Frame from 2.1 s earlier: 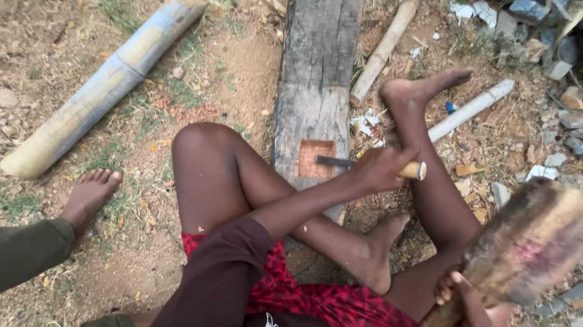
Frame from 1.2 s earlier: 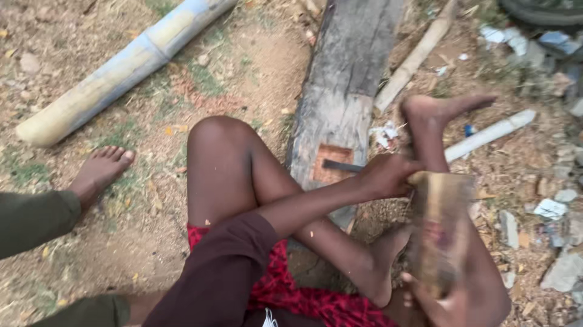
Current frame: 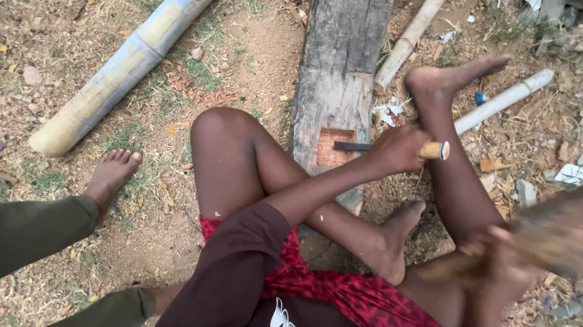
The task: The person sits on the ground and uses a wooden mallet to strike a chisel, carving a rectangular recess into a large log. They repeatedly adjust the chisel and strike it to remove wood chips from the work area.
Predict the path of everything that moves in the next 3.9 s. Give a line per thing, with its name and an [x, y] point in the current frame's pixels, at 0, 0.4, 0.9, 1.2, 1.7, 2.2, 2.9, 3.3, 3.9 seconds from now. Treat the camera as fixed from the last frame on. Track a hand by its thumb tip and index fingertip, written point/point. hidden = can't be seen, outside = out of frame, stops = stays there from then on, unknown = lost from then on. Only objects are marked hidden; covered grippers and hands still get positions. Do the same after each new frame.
wooden-handled chisel: [392, 149] [390, 151] [389, 147] [386, 147] [385, 146] [383, 143] [381, 142] [384, 139] [375, 141]
wooden mallet: [537, 243] [552, 277] [536, 264] [463, 211] [464, 207] [469, 197] [538, 275] [517, 209] [534, 288]
left hand: [417, 158]/[421, 152] [414, 163]/[422, 153] [414, 161]/[422, 149] [414, 154]/[419, 140] [411, 150]/[416, 141] [411, 145]/[413, 137] [407, 146]/[409, 141] [405, 143]/[407, 138] [400, 145]/[399, 140]
right hand: [485, 238]/[482, 240] [526, 248]/[517, 247] [508, 273]/[510, 250] [458, 242]/[456, 233] [455, 233]/[456, 225] [456, 228]/[451, 223] [547, 252]/[531, 247] [484, 246]/[480, 239] [539, 259]/[532, 250]

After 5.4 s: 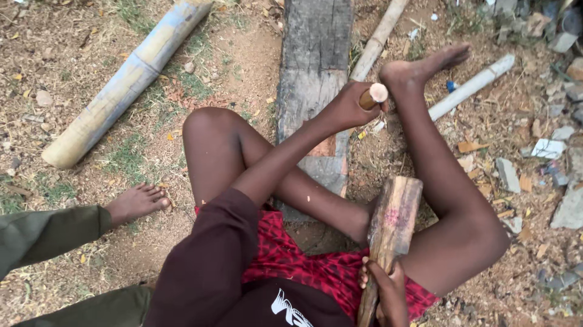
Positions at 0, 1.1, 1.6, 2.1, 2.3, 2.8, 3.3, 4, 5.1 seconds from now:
wooden-handled chisel: [358, 106] [364, 139] [361, 120] [360, 112] [356, 102] [368, 118] stops
wooden mallet: [389, 236] [391, 237] [393, 236] [469, 182] [394, 165] [420, 158] [417, 160] [520, 175] [527, 143]
left hand: [381, 110]/[383, 107] [390, 151]/[410, 135] [392, 129]/[398, 114] [388, 121]/[387, 105] [386, 111]/[387, 95] [393, 129]/[396, 109] [391, 127]/[394, 108] [386, 124]/[390, 106] [382, 129]/[392, 113]
right hand: [369, 261]/[370, 257] [372, 262]/[374, 258] [375, 264]/[380, 260] [409, 219]/[422, 209] [376, 201]/[390, 189] [409, 193]/[413, 187] [403, 196]/[406, 190] [474, 194]/[483, 188] [467, 181]/[482, 171]

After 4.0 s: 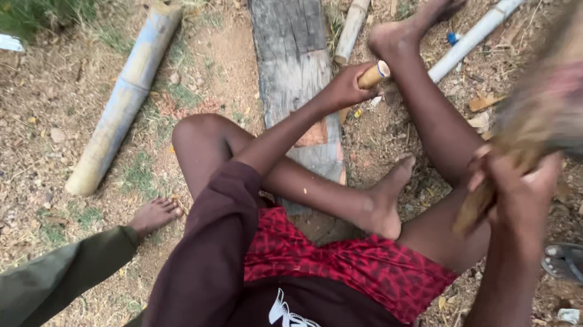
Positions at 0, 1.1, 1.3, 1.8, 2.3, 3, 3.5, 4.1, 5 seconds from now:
wooden-handled chisel: [357, 89] [358, 91] [357, 91] [353, 91] [370, 66] [330, 66] [337, 75] [330, 85] [361, 108]
wooden mallet: [537, 123] [542, 82] [421, 121] [419, 123] [414, 188] [395, 193] [396, 194] [397, 194] [457, 155]
left hand: [381, 93]/[383, 72] [379, 99]/[387, 79] [376, 99]/[384, 80] [372, 100]/[381, 79] [400, 69]/[388, 68] [361, 60]/[348, 66] [371, 72]/[363, 73] [361, 75]/[343, 82] [395, 115]/[386, 108]
right hand: [484, 154]/[496, 144] [474, 141]/[493, 126] [421, 159]/[423, 149] [409, 153]/[406, 145] [390, 208]/[393, 206] [373, 216]/[377, 214] [375, 216]/[381, 212] [375, 218]/[380, 216] [412, 187]/[415, 179]

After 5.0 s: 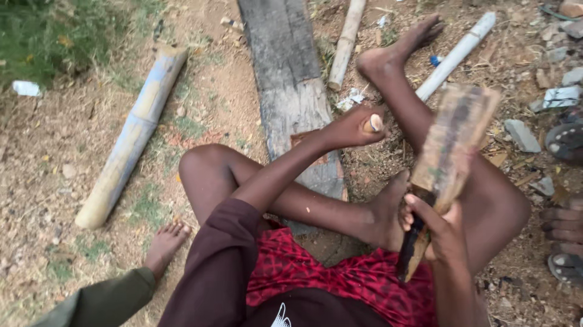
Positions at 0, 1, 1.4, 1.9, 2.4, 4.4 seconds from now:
wooden-handled chisel: [355, 130] [357, 133] [354, 130] [356, 130] [341, 145] [297, 81]
wooden mallet: [446, 168] [522, 157] [489, 148] [418, 208] [398, 217] [396, 214]
left hand: [387, 135]/[379, 129] [382, 145]/[385, 127] [378, 141]/[377, 127] [384, 142]/[391, 117] [367, 153]/[372, 136] [313, 79]/[308, 61]
right hand: [408, 200]/[410, 193] [448, 183]/[459, 177] [435, 190]/[440, 182] [390, 238]/[391, 235] [380, 248]/[384, 239] [374, 233]/[380, 229]

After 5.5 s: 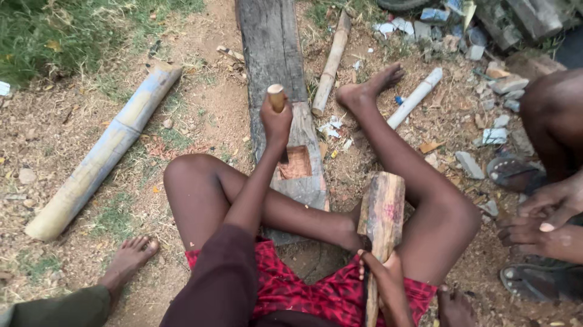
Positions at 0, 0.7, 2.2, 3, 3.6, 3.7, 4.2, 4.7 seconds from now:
wooden-handled chisel: [278, 118] [270, 125] [282, 119] [286, 116] [313, 141] [318, 149] [338, 153] [336, 141]
wooden mallet: [379, 232] [382, 231] [331, 219] [374, 173] [379, 179] [370, 207] [428, 184] [451, 166]
left hand: [287, 99]/[280, 92] [275, 96]/[272, 97] [303, 102]/[298, 103] [300, 107]/[300, 99] [331, 147]/[336, 140] [334, 159]/[341, 151] [354, 165]/[362, 158] [351, 150]/[360, 141]
right hand: [362, 252]/[367, 248] [363, 245]/[371, 237] [333, 257]/[336, 242] [357, 245]/[365, 224] [361, 252]/[364, 234] [350, 267]/[351, 249] [383, 233]/[387, 231] [399, 209]/[403, 205]

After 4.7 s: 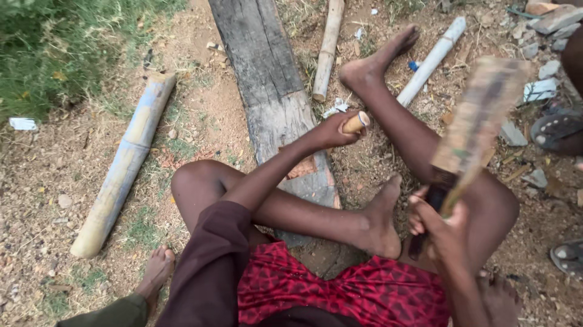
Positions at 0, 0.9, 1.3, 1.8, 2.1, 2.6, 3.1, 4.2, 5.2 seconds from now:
wooden-handled chisel: [339, 132] [336, 138] [335, 135] [333, 137] [310, 133] [260, 137] [315, 123] [324, 128] [328, 122]
wooden mallet: [469, 145] [461, 141] [407, 159] [397, 178] [402, 207] [345, 218] [336, 212] [417, 188] [467, 54]
left hand: [357, 139]/[366, 126] [353, 144]/[359, 133] [352, 141]/[359, 126] [350, 143]/[356, 132] [327, 136]/[332, 128] [277, 123]/[274, 121] [330, 127]/[334, 121] [344, 131]/[342, 124] [346, 126]/[339, 127]
right hand: [412, 202]/[417, 197] [431, 206]/[435, 197] [397, 207]/[396, 201] [379, 219]/[381, 217] [387, 257]/[391, 250] [336, 263]/[342, 259] [333, 244]/[337, 244] [413, 192]/[392, 208] [355, 241]/[355, 237]

